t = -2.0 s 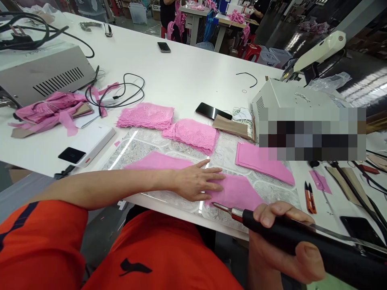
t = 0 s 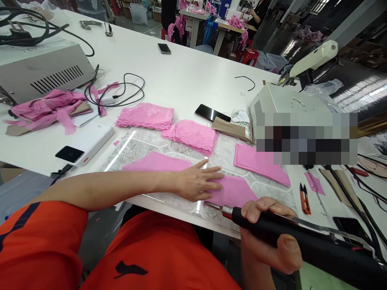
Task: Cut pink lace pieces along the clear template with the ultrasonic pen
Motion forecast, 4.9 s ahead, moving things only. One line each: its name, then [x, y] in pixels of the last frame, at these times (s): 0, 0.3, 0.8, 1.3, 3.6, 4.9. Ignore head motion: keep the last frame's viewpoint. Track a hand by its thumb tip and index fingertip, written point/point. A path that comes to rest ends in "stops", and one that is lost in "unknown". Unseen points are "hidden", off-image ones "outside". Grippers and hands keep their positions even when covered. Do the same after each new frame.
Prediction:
black ultrasonic pen with metal tip: [301, 242] [300, 242] [300, 242] [298, 242] [301, 241] [252, 217]
right hand: [284, 233]/[273, 211] [284, 235]/[273, 212] [284, 235]/[273, 212] [280, 230]/[272, 216] [304, 237]/[291, 216] [239, 212]/[233, 193]

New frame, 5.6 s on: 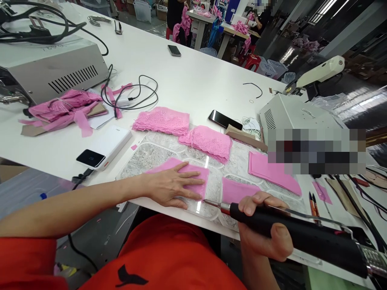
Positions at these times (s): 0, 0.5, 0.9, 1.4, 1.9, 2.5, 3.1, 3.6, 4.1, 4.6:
black ultrasonic pen with metal tip: [290, 230] [287, 229] [285, 229] [287, 225] [212, 192] [187, 184] [188, 182] [178, 178] [176, 178] [172, 179]
left hand: [187, 209]/[203, 201] [187, 209]/[202, 200] [186, 210]/[202, 200] [165, 181]/[181, 179] [132, 174]/[155, 175] [128, 182]/[145, 186] [130, 189]/[144, 186] [129, 189]/[142, 188] stops
right hand: [276, 224]/[267, 204] [273, 222]/[265, 204] [268, 218]/[262, 208] [276, 215]/[269, 199] [198, 184]/[199, 168] [174, 178]/[175, 163] [176, 177]/[179, 164] [160, 175]/[163, 161] [158, 177]/[161, 162] [156, 176]/[159, 162]

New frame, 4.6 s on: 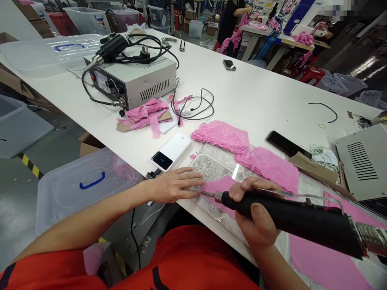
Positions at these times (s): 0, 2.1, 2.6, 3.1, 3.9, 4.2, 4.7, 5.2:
black ultrasonic pen with metal tip: [283, 215] hidden hidden [354, 261] [280, 216] [278, 214] [282, 207] [278, 205]

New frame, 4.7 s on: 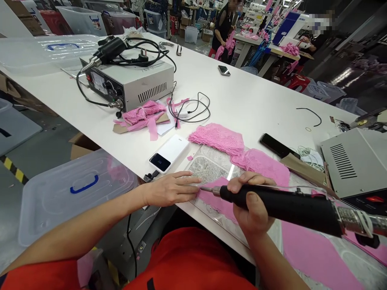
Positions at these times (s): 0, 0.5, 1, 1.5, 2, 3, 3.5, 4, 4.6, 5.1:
black ultrasonic pen with metal tip: [277, 204] [273, 202] [339, 201] outside outside outside outside [332, 201] [305, 189] [307, 189]
left hand: [189, 197]/[194, 200] [189, 197]/[195, 201] [203, 195]/[215, 195] [254, 216]/[258, 204] [257, 222]/[260, 206] [261, 227]/[263, 208] [262, 233]/[262, 207] [211, 204]/[219, 193] [211, 205]/[219, 197] [209, 206]/[218, 198]
right hand: [249, 191]/[252, 186] [242, 190]/[247, 187] [308, 183]/[310, 179] [373, 220]/[377, 214] [378, 226]/[376, 218] [363, 218]/[366, 213] [353, 221]/[357, 217] [299, 183]/[303, 179] [280, 175]/[284, 173] [281, 175]/[285, 174]

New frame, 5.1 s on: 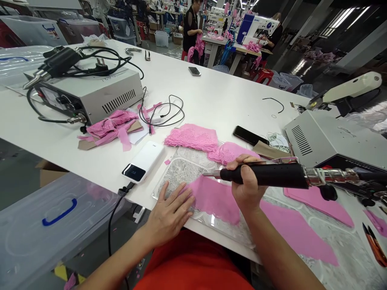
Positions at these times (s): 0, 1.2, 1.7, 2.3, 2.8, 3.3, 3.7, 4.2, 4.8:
black ultrasonic pen with metal tip: [263, 175] [255, 181] [246, 184] [254, 181] [294, 187] [282, 183] [298, 186] [298, 187] [306, 188]
left hand: [189, 209]/[196, 198] [179, 212]/[186, 202] [177, 214]/[184, 202] [177, 213]/[183, 203] [211, 201]/[215, 193] [210, 200]/[213, 189] stops
right hand: [243, 166]/[246, 165] [233, 173]/[237, 172] [225, 178]/[229, 174] [232, 174]/[235, 170] [272, 177]/[275, 173] [261, 174]/[263, 171] [275, 177]/[276, 174] [275, 177]/[276, 175] [283, 180]/[283, 177]

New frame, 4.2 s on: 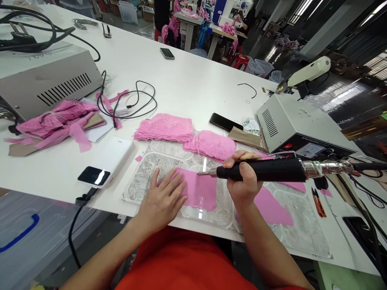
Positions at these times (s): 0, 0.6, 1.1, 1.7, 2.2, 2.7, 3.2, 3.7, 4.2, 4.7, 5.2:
black ultrasonic pen with metal tip: [260, 170] [266, 171] [273, 171] [289, 177] [300, 185] [297, 185] [300, 186] [298, 186] [336, 184] [321, 177] [320, 178]
left hand: [184, 194]/[188, 185] [184, 193]/[187, 185] [184, 193]/[188, 184] [211, 218]/[217, 208] [215, 225]/[222, 213] [215, 225]/[221, 213] [215, 226]/[220, 215] [213, 226]/[220, 215] [243, 214]/[246, 212] [244, 213]/[246, 204] [243, 212]/[245, 201]
right hand: [241, 163]/[242, 161] [248, 165]/[248, 162] [254, 164]/[255, 162] [270, 168]/[270, 166] [277, 178]/[277, 174] [273, 177]/[274, 175] [275, 182]/[275, 178] [272, 182]/[270, 178] [316, 176]/[312, 172] [302, 169]/[298, 165] [303, 171]/[298, 166]

